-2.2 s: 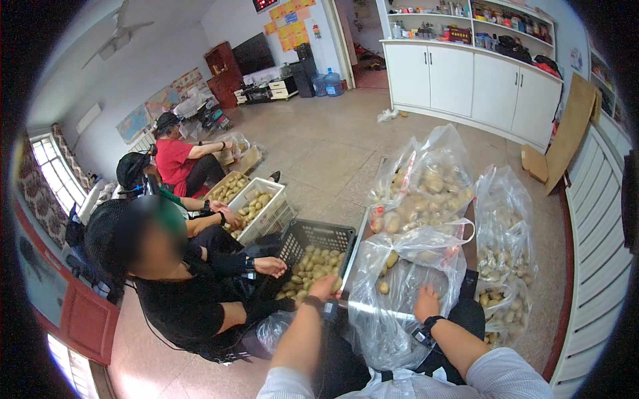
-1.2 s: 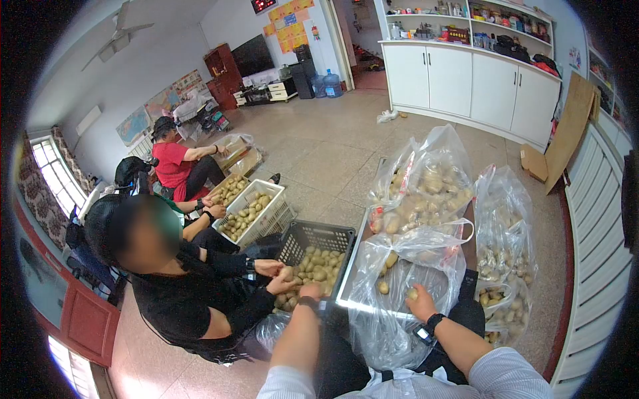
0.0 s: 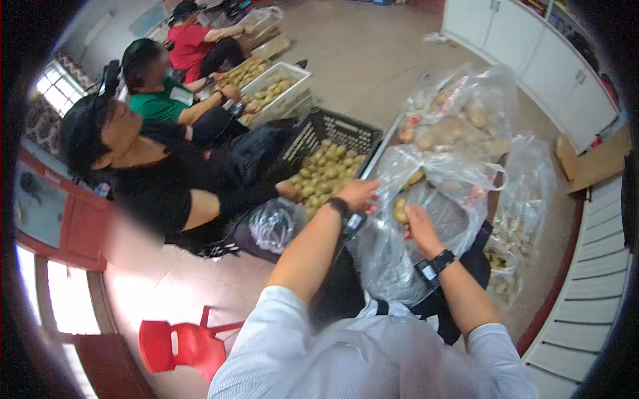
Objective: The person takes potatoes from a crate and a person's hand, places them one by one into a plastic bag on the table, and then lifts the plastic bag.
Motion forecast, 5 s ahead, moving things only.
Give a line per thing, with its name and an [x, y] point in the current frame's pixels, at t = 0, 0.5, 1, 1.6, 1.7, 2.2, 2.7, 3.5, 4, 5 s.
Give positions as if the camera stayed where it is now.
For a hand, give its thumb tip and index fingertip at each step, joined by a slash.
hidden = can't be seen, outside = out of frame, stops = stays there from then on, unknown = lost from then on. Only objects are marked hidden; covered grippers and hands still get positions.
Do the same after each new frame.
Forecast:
yellow potato: [401, 214] [368, 190] [339, 188] hidden hidden hidden hidden hidden hidden hidden
small yellow potato: [399, 202] [399, 202] [399, 202] [399, 202] [399, 202] [399, 202] [399, 202] hidden hidden [350, 176]
large yellow potato: [414, 177] [414, 177] [414, 177] [414, 177] [414, 177] [414, 177] [414, 177] [414, 177] [414, 177] [394, 198]
left hand: [378, 179]/[376, 186] [372, 174]/[373, 183] [338, 184]/[334, 186] [383, 186]/[379, 187] [386, 188]/[382, 190] [401, 207]/[398, 211] [391, 199]/[388, 197] [386, 189]/[383, 189] [391, 185]/[393, 194] [348, 167]/[350, 166]
right hand: [407, 205]/[402, 209] [390, 223]/[400, 210] [409, 245]/[414, 246] [404, 247]/[408, 249] [403, 250]/[407, 252] [391, 270]/[395, 270] [396, 250]/[399, 251] [401, 226]/[399, 216] [388, 200]/[390, 192] [397, 208]/[393, 200]

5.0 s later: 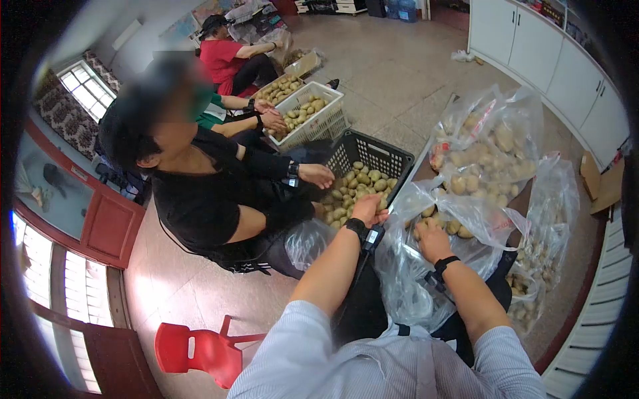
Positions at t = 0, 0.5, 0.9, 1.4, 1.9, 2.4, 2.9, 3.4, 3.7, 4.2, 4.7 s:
large yellow potato: [423, 225] [427, 238] [428, 248] [437, 248] [443, 245] [439, 241] [419, 229] [401, 213] [385, 211] hidden hidden
yellow potato: [451, 226] [451, 226] [451, 226] [451, 226] [451, 226] [451, 226] [451, 226] [451, 226] [443, 223] [440, 224] [435, 243]
left hand: [380, 193]/[382, 192] [374, 202]/[372, 196] [369, 207]/[359, 208] [367, 213]/[353, 210] [356, 216]/[350, 213] [384, 201]/[385, 202] [414, 212]/[412, 221] [388, 198]/[391, 205] [372, 199]/[375, 204] [357, 216]/[358, 214] [352, 220]/[351, 218]
right hand: [425, 235]/[422, 226] [430, 246]/[427, 238] [433, 252]/[433, 237] [437, 251]/[442, 236] [434, 249]/[441, 236] [429, 242]/[435, 232] [420, 219]/[413, 221] [428, 236]/[432, 231] [438, 232]/[444, 218] [439, 231]/[443, 221] [433, 244]/[435, 236]

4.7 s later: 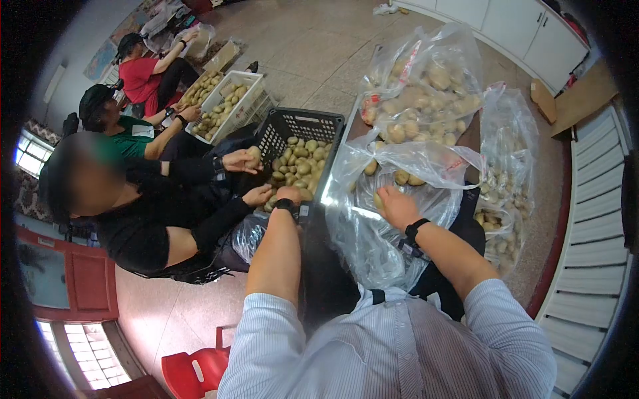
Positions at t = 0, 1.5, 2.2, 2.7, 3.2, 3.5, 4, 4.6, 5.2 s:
yellow potato: [379, 200] [352, 197] [323, 183] [314, 186] hidden hidden hidden hidden hidden
yellow potato: [401, 177] [401, 177] [400, 177] [399, 178] [401, 185] [402, 189] [404, 195] [361, 195] [346, 180]
left hand: [295, 198]/[293, 196] [352, 181]/[352, 186] [318, 172]/[324, 175] [308, 179]/[308, 178] [294, 196]/[292, 195] [296, 191]/[291, 194] [310, 172]/[312, 174] [353, 180]/[351, 187] [338, 169]/[342, 182]
right hand: [383, 201]/[383, 192] [357, 191]/[355, 190] [403, 181]/[405, 168] [405, 182]/[402, 174] [404, 184]/[401, 176] [405, 193]/[405, 187] [401, 201]/[403, 190] [358, 196]/[358, 184] [379, 193]/[379, 183]

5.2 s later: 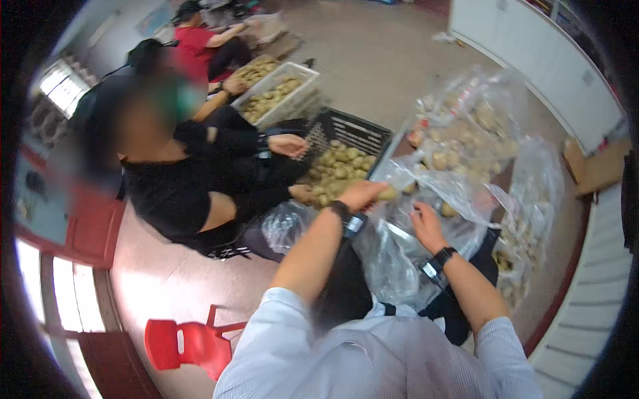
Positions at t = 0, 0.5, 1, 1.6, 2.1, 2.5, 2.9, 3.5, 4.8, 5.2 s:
yellow potato: [387, 193] [359, 184] [357, 185] [346, 186] hidden hidden hidden hidden hidden hidden
yellow potato: [448, 209] hidden hidden hidden hidden hidden hidden hidden [384, 197] [356, 190]
left hand: [385, 180]/[384, 193] [356, 171]/[355, 184] [353, 173]/[348, 187] [341, 184]/[335, 193] [338, 196]/[338, 191] [340, 196]/[341, 189] [352, 184]/[351, 187] [359, 183]/[359, 188] [383, 184]/[383, 189] [354, 184]/[355, 181]
right hand: [414, 212]/[416, 202] [447, 210]/[451, 198] [454, 199]/[459, 187] [451, 198]/[456, 189] [448, 193]/[451, 184] [436, 208]/[437, 209] [431, 219]/[446, 204] [435, 233]/[439, 218] [425, 214]/[429, 209] [448, 214]/[450, 206]

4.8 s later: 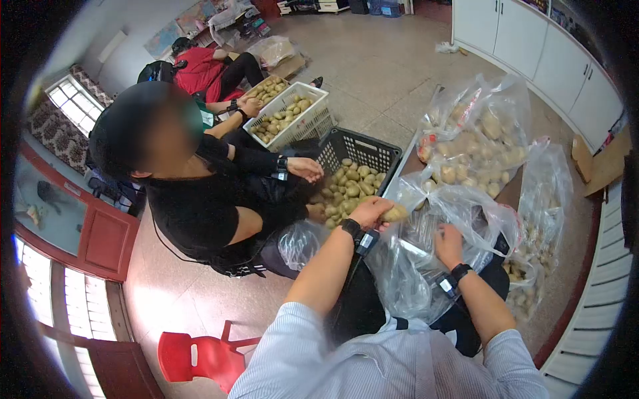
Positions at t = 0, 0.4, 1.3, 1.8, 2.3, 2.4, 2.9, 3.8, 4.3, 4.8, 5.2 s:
yellow potato: [395, 213] [368, 208] hidden hidden hidden hidden hidden hidden hidden hidden hidden
yellow potato: hidden hidden [445, 233] [413, 225] [384, 214] [376, 211] hidden hidden hidden hidden hidden
yellow potato: hidden hidden hidden hidden hidden hidden hidden hidden [445, 209] [445, 209] [432, 214]
left hand: [393, 202]/[394, 207] [366, 202]/[366, 200] [350, 216]/[348, 212] [397, 205]/[394, 210] [386, 200]/[387, 208] [374, 196]/[377, 202] [349, 210]/[343, 204] [336, 215]/[335, 211] [353, 210]/[351, 202] [401, 208]/[400, 212] [398, 207]/[398, 211]
right hand: [435, 229]/[439, 223] [458, 228]/[461, 220] [442, 236]/[446, 225] [413, 223]/[415, 230] [410, 223]/[409, 223] [417, 227]/[420, 224] [419, 257]/[438, 254] [416, 271]/[423, 270] [455, 209]/[456, 212] [460, 207]/[460, 204] [448, 236]/[449, 225]

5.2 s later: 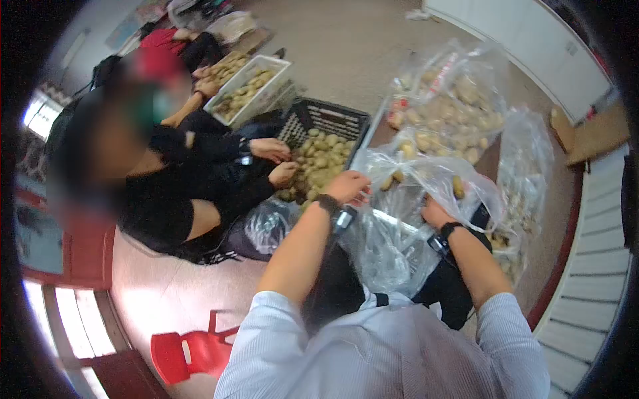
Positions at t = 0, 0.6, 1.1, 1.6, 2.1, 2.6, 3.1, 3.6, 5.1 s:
yellow potato: [407, 183] [380, 193] [375, 196] [351, 179] [334, 175] hidden hidden hidden hidden
yellow potato: [457, 187] [457, 187] [457, 187] hidden hidden hidden hidden hidden [423, 206]
left hand: [369, 177]/[369, 182] [372, 175]/[371, 182] [376, 180]/[377, 184] [350, 166]/[354, 169] [338, 183]/[334, 174] [327, 181]/[321, 177] [312, 186]/[309, 183] [319, 186]/[315, 183] [329, 168]/[330, 168]
right hand: [425, 204]/[426, 192] [383, 192]/[381, 184] [389, 189]/[386, 189] [440, 181]/[445, 171] [444, 180]/[452, 173] [449, 184]/[457, 178] [449, 184]/[459, 179] [447, 185]/[452, 177] [422, 206]/[424, 195]

